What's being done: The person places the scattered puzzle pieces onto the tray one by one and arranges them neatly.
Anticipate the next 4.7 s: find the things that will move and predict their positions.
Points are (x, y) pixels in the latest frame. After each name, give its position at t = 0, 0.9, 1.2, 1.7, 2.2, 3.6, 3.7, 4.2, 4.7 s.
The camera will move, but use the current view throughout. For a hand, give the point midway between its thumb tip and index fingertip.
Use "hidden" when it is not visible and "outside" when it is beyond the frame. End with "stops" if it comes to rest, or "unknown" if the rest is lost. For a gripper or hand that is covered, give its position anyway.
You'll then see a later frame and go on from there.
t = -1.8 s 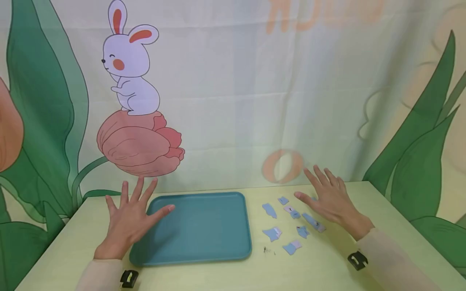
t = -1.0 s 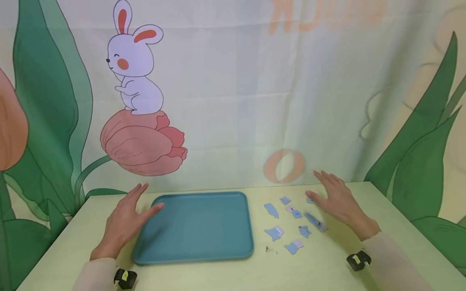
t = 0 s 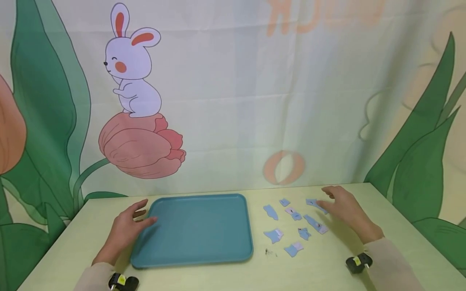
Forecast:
jagged light blue puzzle piece: (315, 204) (315, 203) (315, 203) (315, 204) (315, 205) (287, 192) (283, 191) (261, 193) (235, 198)
left hand: (159, 204) (154, 211) stops
right hand: (313, 192) (313, 200) (313, 202) (313, 202) (314, 203) (286, 191) (283, 190) (262, 190) (240, 195)

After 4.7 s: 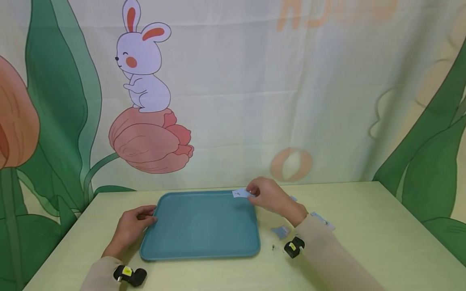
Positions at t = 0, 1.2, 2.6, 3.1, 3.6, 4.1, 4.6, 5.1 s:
jagged light blue puzzle piece: (242, 194) (201, 193) (181, 200) (174, 203) stops
right hand: (247, 191) (208, 190) (189, 196) (184, 198) (183, 198) (182, 195) (188, 189) (201, 188)

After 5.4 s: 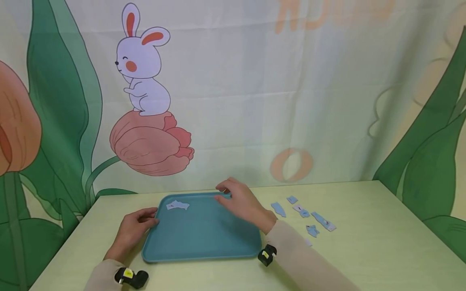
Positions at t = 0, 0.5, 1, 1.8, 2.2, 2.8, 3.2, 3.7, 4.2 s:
right hand: (217, 190) (248, 190) (280, 193) (309, 199) (314, 205) (315, 213) (316, 215) (319, 215) (321, 215)

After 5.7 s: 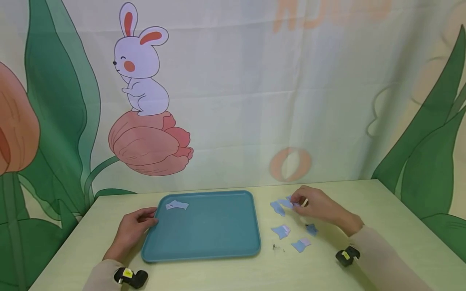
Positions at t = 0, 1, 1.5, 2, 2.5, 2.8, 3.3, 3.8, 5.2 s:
long blue and pink puzzle piece: (290, 205) (246, 200) (229, 199) (216, 199) (209, 200) (206, 201) stops
right hand: (288, 201) (249, 197) (233, 195) (221, 194) (213, 196) (211, 197) (209, 197) (208, 197) (230, 187)

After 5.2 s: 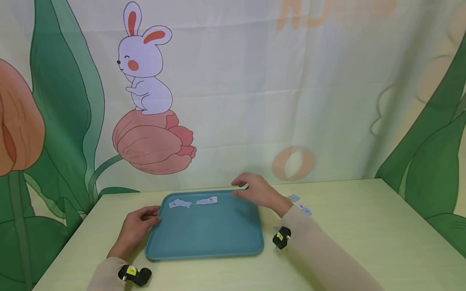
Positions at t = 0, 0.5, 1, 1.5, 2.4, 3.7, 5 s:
plain light blue puzzle piece: (281, 207) (281, 207) (281, 207) (281, 207) (281, 207) (280, 207) (261, 194)
right hand: (233, 186) (256, 184) (272, 186) (276, 191) (275, 201) (278, 203) (259, 191)

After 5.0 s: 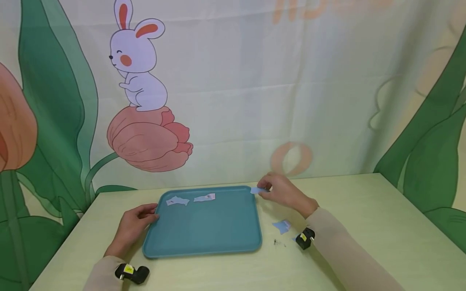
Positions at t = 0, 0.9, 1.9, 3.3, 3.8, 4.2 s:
plain light blue puzzle piece: (258, 191) (233, 192) (226, 195) stops
right hand: (257, 188) (233, 188) (227, 191) (243, 185) (265, 188) (274, 191)

